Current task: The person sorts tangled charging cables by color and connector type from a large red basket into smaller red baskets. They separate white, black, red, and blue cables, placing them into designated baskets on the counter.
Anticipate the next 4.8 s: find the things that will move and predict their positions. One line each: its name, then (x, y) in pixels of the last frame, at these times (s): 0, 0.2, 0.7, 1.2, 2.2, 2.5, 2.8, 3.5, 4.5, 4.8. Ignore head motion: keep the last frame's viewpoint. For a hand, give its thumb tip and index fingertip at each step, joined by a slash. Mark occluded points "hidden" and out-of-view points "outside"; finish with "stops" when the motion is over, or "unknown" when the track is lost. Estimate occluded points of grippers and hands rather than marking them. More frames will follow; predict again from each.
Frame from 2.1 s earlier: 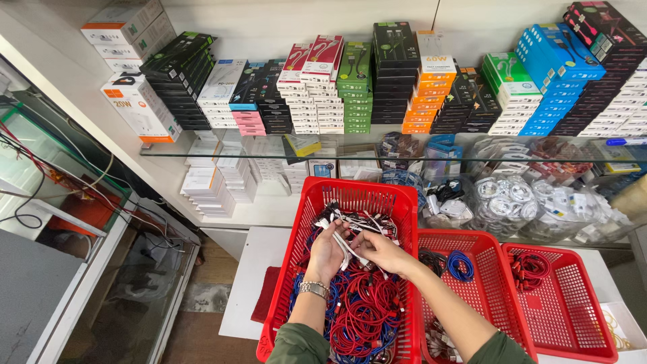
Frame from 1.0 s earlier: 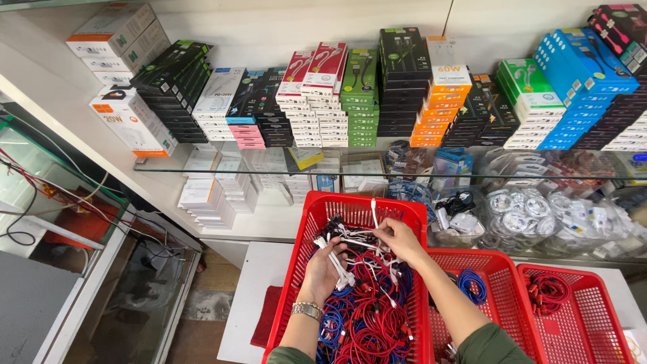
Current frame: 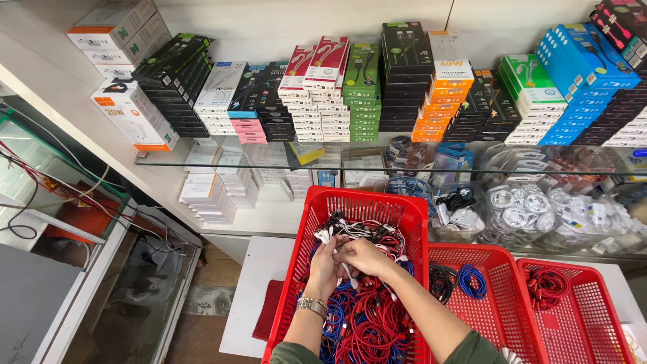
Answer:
bundle of short white cables: (337, 253) (326, 259) (323, 261) (326, 258) (330, 260) (337, 251) (347, 250) (313, 258) (312, 257) (349, 246)
left hand: (333, 235)/(345, 237) (315, 241)/(325, 241) (312, 234)/(323, 239) (317, 241)/(326, 242) (325, 239)/(333, 240) (332, 230)/(340, 228) (347, 231)/(353, 237) (299, 235)/(307, 238) (306, 237)/(316, 237) (344, 223)/(361, 226)
right hand: (338, 255)/(338, 265) (365, 229)/(367, 231) (355, 224)/(354, 227) (380, 222)/(379, 223) (370, 219)/(373, 219) (363, 202)/(361, 207) (352, 241)/(350, 247) (366, 274)/(369, 273) (350, 224)/(353, 218) (357, 223)/(356, 219)

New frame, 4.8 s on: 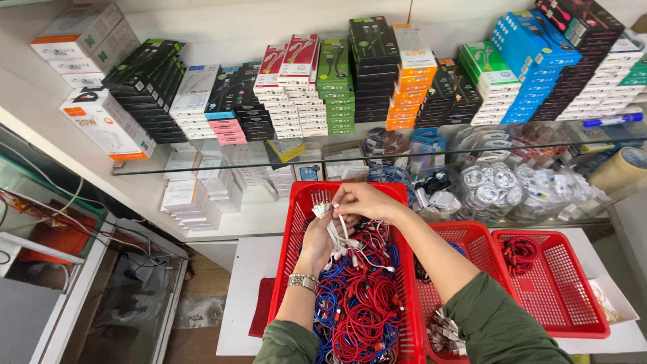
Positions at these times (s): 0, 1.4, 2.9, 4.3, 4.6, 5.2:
bundle of short white cables: (333, 231) (336, 251) (402, 303) (573, 293) (576, 295) (587, 294)
thin rubber band: hidden hidden hidden hidden (575, 299) (618, 270)
left hand: (327, 210)/(343, 211) (331, 235)/(342, 234) (412, 289)/(420, 298) (570, 274)/(580, 280) (575, 274)/(586, 281) (593, 272)/(597, 278)
right hand: (338, 207)/(337, 204) (337, 247)/(343, 239) (399, 276)/(400, 274) (585, 290)/(580, 286) (583, 295)/(580, 293) (618, 271)/(621, 263)

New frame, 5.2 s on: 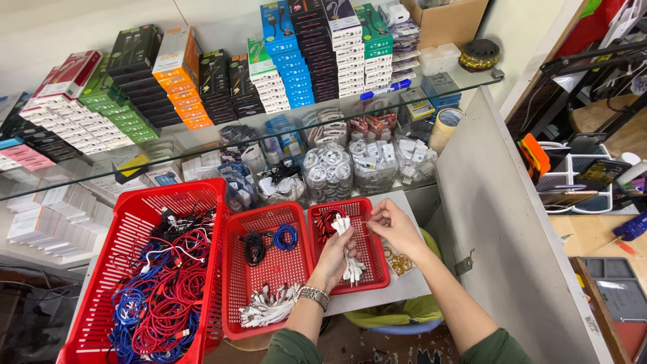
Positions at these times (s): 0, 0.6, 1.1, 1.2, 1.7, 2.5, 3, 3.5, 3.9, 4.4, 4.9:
bundle of short white cables: (347, 249) (293, 255) (261, 261) (248, 261) (220, 257) (264, 246) (268, 254) (279, 245) (291, 301) (289, 300) (277, 307)
thin rubber band: (372, 223) (296, 246) (248, 259) (238, 255) (224, 247) (253, 247) (264, 246) (267, 236) hidden hidden hidden
left hand: (350, 229)/(357, 233) (293, 248)/(300, 250) (256, 264)/(263, 265) (242, 259)/(253, 259) (207, 247)/(216, 253) (266, 253)/(274, 252) (265, 273)/(270, 268) (256, 276)/(267, 272) (270, 308)/(274, 282) (268, 314)/(274, 292) (243, 283)/(246, 273)
right hand: (371, 224)/(375, 217) (305, 244)/(293, 239) (242, 269)/(245, 255) (240, 261)/(247, 249) (244, 247)/(260, 249) (240, 254)/(242, 241) (262, 248)/(262, 232) (267, 256)/(268, 260) (287, 309)/(280, 290) (295, 310)/(290, 288) (245, 287)/(246, 269)

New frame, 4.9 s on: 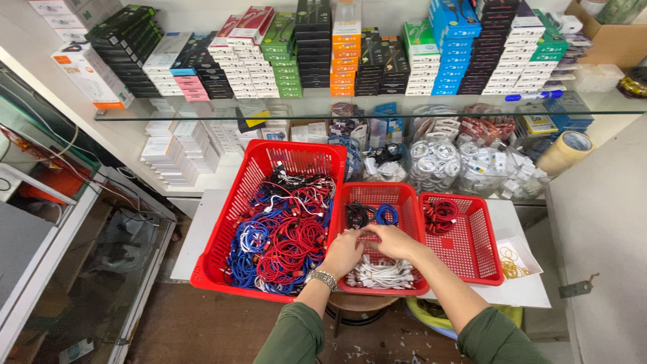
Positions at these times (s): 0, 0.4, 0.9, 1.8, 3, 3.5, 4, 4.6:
bundle of short black cables: hidden hidden hidden hidden hidden hidden (264, 170) (250, 198)
left hand: (362, 242)/(362, 234) (294, 216)/(299, 213) (266, 205)/(272, 203) (290, 212)/(293, 206) (271, 190)/(283, 189) (270, 203)/(279, 204) (257, 162)/(270, 160) (247, 188)/(257, 192)
right hand: (364, 246)/(362, 231) (320, 211)/(320, 206) (309, 201)/(308, 196) (307, 177)/(304, 176) (287, 173)/(289, 166) (300, 205)/(307, 203) (277, 181)/(280, 183) (284, 203)/(291, 199)

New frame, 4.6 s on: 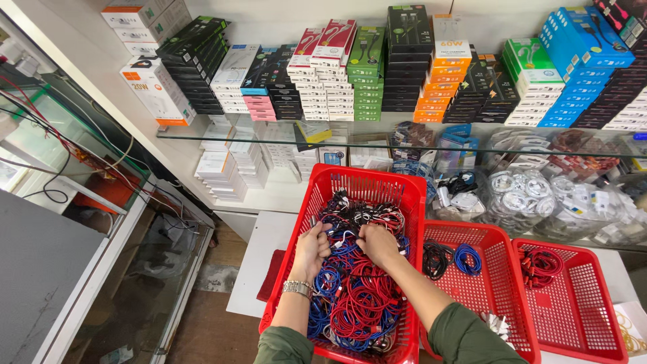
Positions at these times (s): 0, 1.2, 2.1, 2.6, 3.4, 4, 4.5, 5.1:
bundle of short black cables: (321, 235) (329, 237) (340, 235) (335, 229) (315, 234) (322, 210) (326, 219) (303, 229)
left hand: (318, 223)/(329, 228) (323, 216)/(328, 219) (336, 215)/(342, 216) (328, 207)/(334, 210) (311, 222)/(315, 229) (311, 202)/(321, 205) (306, 196)/(314, 201) (277, 207)/(287, 215)
right hand: (356, 241)/(363, 236) (369, 232)/(367, 236) (356, 215)/(357, 216) (350, 253)/(353, 249) (344, 190)/(351, 188) (344, 211)/(344, 211) (366, 234)/(357, 234) (368, 220)/(361, 227)

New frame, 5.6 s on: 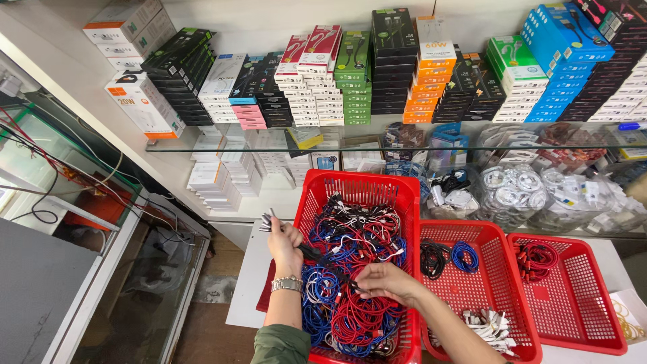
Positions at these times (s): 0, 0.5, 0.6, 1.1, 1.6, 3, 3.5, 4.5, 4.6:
bundle of short black cables: (294, 243) (314, 248) (316, 242) (318, 223) (303, 244) (315, 233) (306, 247) (317, 225) (320, 225)
left hand: (272, 217)/(282, 226) (305, 220)/(312, 225) (308, 216)/(312, 221) (313, 210)/(320, 214) (289, 223)/(295, 227) (307, 212)/(314, 217) (297, 222)/(301, 228) (302, 198)/(317, 210) (310, 201)/(320, 211)
right hand: (358, 279)/(357, 280) (353, 217)/(360, 218) (346, 212)/(343, 207) (324, 243)/(327, 230) (362, 220)/(361, 217) (325, 255)/(321, 231) (345, 213)/(340, 214) (327, 208)/(329, 209) (323, 224)/(327, 223)

